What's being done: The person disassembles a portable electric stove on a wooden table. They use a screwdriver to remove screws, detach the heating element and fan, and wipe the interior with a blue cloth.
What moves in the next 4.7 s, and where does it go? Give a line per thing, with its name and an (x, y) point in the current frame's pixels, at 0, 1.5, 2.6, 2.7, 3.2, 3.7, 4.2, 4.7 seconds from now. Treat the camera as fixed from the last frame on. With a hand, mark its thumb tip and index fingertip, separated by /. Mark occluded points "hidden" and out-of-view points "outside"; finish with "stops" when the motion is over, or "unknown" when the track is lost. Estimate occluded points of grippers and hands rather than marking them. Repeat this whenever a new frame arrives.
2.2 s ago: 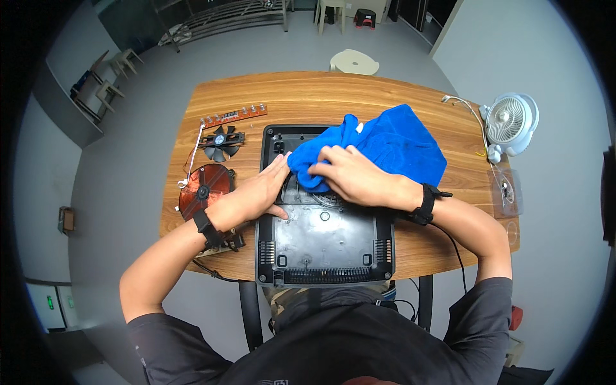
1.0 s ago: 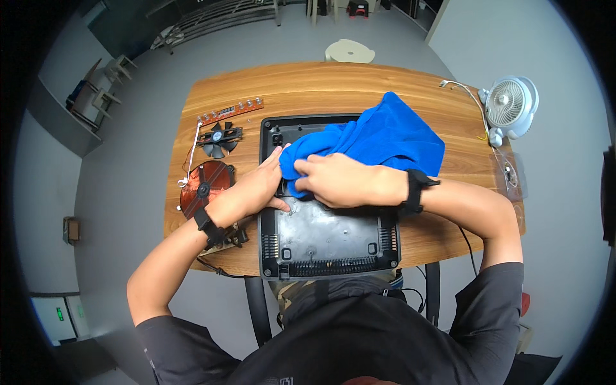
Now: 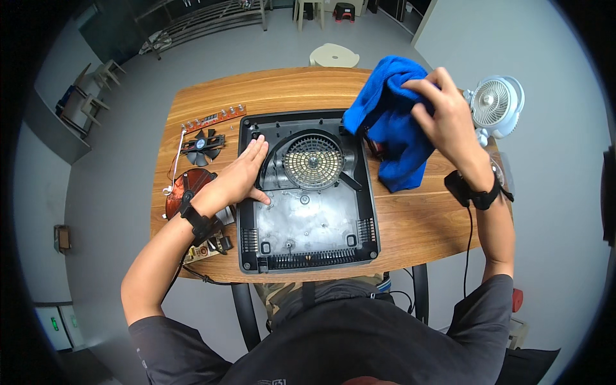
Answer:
blue cloth: (395, 120) (343, 167) (349, 185) (350, 190) (346, 189) (336, 194) (333, 194) (297, 202)
black plastic stove bottom casing: hidden (302, 184) (301, 186) (301, 186) (298, 186) (295, 189) (294, 184) (299, 168)
right hand: (417, 106)/(409, 88) (284, 201)/(282, 190) (362, 238)/(346, 234) (362, 243)/(346, 242) (354, 243)/(337, 237) (332, 244)/(319, 236) (328, 249)/(318, 244) (263, 250)/(259, 242)

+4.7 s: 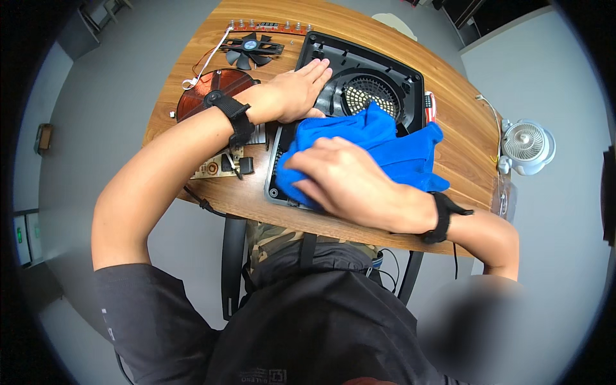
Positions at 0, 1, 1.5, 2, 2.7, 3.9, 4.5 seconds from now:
blue cloth: (368, 146) (366, 149) (373, 138) (366, 145) (369, 137) (457, 171) (467, 165)
black plastic stove bottom casing: (351, 114) (355, 118) (352, 118) (350, 123) (345, 121) (348, 127) (352, 128)
left hand: (318, 115)/(327, 71) (318, 117)/(329, 72) (308, 108)/(327, 71) (311, 117)/(326, 72) (306, 117)/(321, 72) (315, 120)/(320, 71) (315, 120)/(318, 71)
right hand: (303, 188)/(301, 176) (319, 196)/(321, 182) (311, 168)/(314, 152) (320, 178)/(311, 170) (316, 152)/(311, 147) (470, 152)/(474, 139) (410, 121)/(420, 130)

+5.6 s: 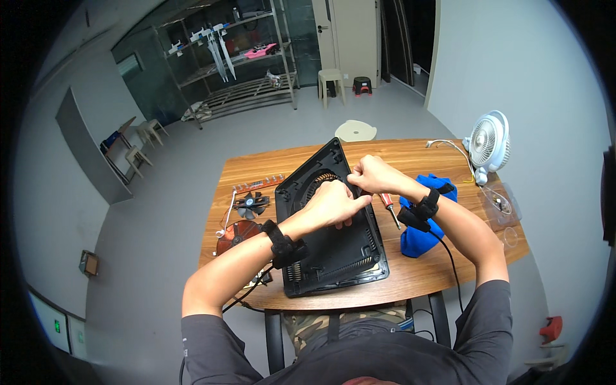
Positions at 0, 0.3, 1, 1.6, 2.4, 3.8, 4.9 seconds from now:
black plastic stove bottom casing: (325, 229) (322, 230) (293, 189) (320, 212) (326, 230) stops
left hand: (367, 199)/(350, 216) (357, 198)/(351, 214) (260, 138)/(273, 155) (267, 201)/(264, 218) (291, 222)/(271, 235) (297, 230)/(273, 237) (332, 261)/(321, 221)
right hand: (350, 178)/(361, 185) (339, 168)/(353, 184) (329, 176)/(326, 193) (348, 199)/(360, 197) (351, 217)/(371, 211) (357, 228)/(369, 214) (359, 162)/(361, 150)

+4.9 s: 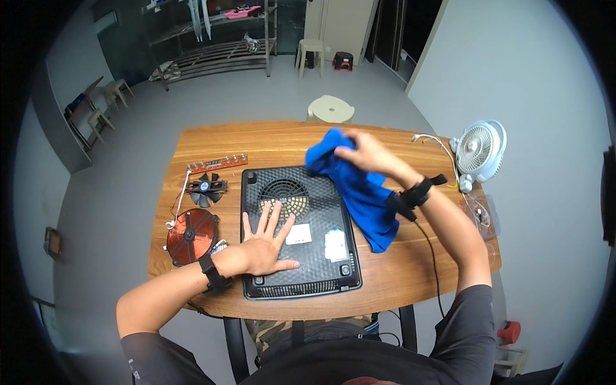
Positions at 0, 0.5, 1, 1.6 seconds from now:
right hand: (342, 152)/(345, 137) (330, 178)/(329, 162) (332, 179)/(329, 167) (325, 174)/(328, 165)

